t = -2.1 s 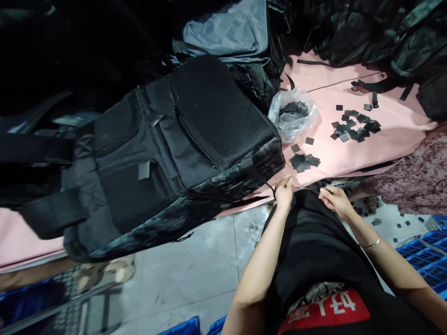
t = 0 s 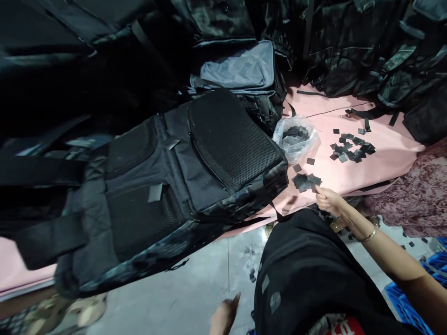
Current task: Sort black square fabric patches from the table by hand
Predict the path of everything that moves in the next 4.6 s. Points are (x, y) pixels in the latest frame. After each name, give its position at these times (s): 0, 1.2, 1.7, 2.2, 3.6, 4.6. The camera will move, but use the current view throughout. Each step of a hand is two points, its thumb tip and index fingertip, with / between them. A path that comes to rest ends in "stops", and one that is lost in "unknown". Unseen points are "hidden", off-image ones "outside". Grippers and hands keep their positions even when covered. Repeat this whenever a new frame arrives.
small stack of black square fabric patches: hidden hidden hidden (308, 198) (345, 162) (272, 254)
left hand: (241, 290)/(238, 307) (250, 231)/(252, 228) unknown
right hand: (315, 186)/(324, 199) (328, 160)/(328, 157) (341, 144)/(339, 145) (309, 193)/(308, 197) (344, 162)/(342, 164) (284, 244)/(276, 256)

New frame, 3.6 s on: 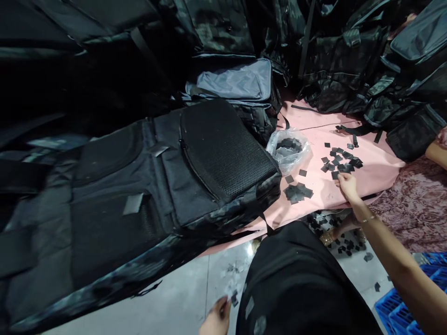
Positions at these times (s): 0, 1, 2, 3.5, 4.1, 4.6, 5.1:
small stack of black square fabric patches: (335, 175) (260, 275) (298, 272) (311, 271) (318, 266) (323, 249) (334, 239)
left hand: (236, 295)/(236, 293) (260, 283)/(259, 283) (294, 274)/(297, 276) (272, 259)/(273, 265) (296, 261)/(297, 251) (318, 245)/(320, 248) (308, 235)/(309, 238)
right hand: (334, 175)/(332, 177) (274, 262)/(265, 276) (296, 267)/(300, 269) (304, 261)/(312, 267) (305, 257)/(318, 264) (323, 253)/(331, 259) (324, 237)/(322, 240)

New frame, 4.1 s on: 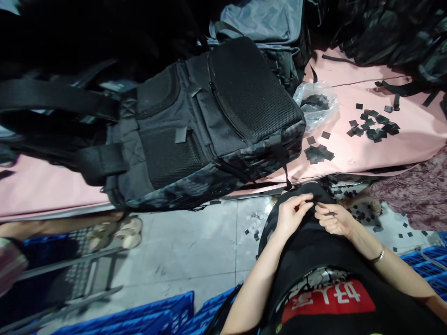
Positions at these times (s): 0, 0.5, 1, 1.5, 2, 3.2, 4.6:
small stack of black square fabric patches: (329, 213) (336, 200) (348, 195) (323, 198) (344, 196) (327, 193) (334, 186)
left hand: (310, 205)/(311, 198) (332, 195)/(333, 199) (322, 188)/(323, 192) (321, 200)/(318, 206) (314, 169)/(313, 170) (246, 265)/(243, 270) unknown
right hand: (318, 204)/(329, 212) (336, 204)/(342, 210) (339, 192)/(336, 195) (332, 196)/(327, 192) (343, 188)/(335, 186) (322, 187)/(322, 197) (331, 185)/(330, 196)

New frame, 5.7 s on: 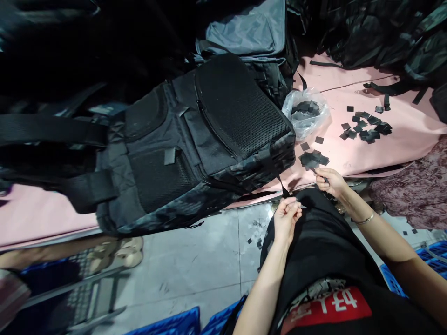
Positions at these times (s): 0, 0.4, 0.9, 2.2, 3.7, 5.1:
small stack of black square fabric patches: (314, 170) (309, 190) hidden hidden hidden hidden
left hand: (299, 204)/(295, 200) (306, 191)/(303, 196) (296, 203)/(291, 207) (310, 176)/(308, 179) (313, 176)/(313, 178) (306, 203)/(305, 209)
right hand: (315, 171)/(320, 177) (308, 191)/(314, 201) unknown

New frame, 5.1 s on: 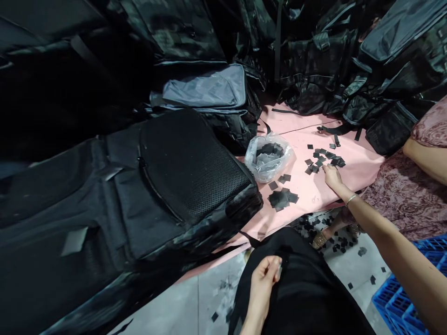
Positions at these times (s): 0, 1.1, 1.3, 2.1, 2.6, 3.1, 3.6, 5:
small stack of black square fabric patches: (324, 167) (300, 229) (302, 238) (319, 243) (295, 252) (312, 247) (299, 260) (287, 280)
left hand: (280, 257)/(281, 263) (288, 252)/(293, 254) (294, 256)/(294, 263) (282, 206)/(277, 216) (290, 256)/(290, 259) unknown
right hand: (328, 172)/(323, 167) (300, 228)/(299, 222) (297, 243)/(299, 234) (316, 234)/(316, 235) (292, 250)/(301, 254) (311, 240)/(307, 236) (293, 251)/(297, 257) (280, 276)/(279, 275)

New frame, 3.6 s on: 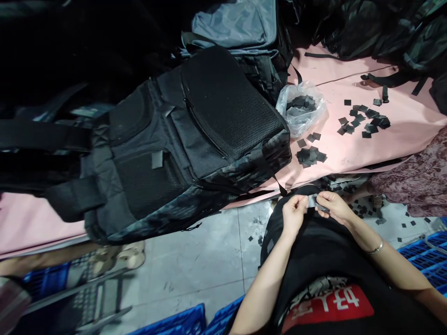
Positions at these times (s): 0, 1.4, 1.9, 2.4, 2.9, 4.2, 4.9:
small stack of black square fabric patches: (321, 207) (308, 220) (311, 215) (308, 204) (337, 194) (322, 175) (311, 215)
left hand: (307, 198)/(308, 204) (242, 263)/(236, 260) (241, 256)/(244, 259) (302, 205)/(301, 211) (300, 166)/(303, 172) (273, 219)/(268, 224) (307, 207)/(305, 209)
right hand: (316, 198)/(318, 205) (302, 215)/(301, 215) (304, 208)/(310, 216) (307, 204)/(312, 213) (333, 185)/(334, 195) (322, 164)/(317, 170) (306, 202)/(305, 216)

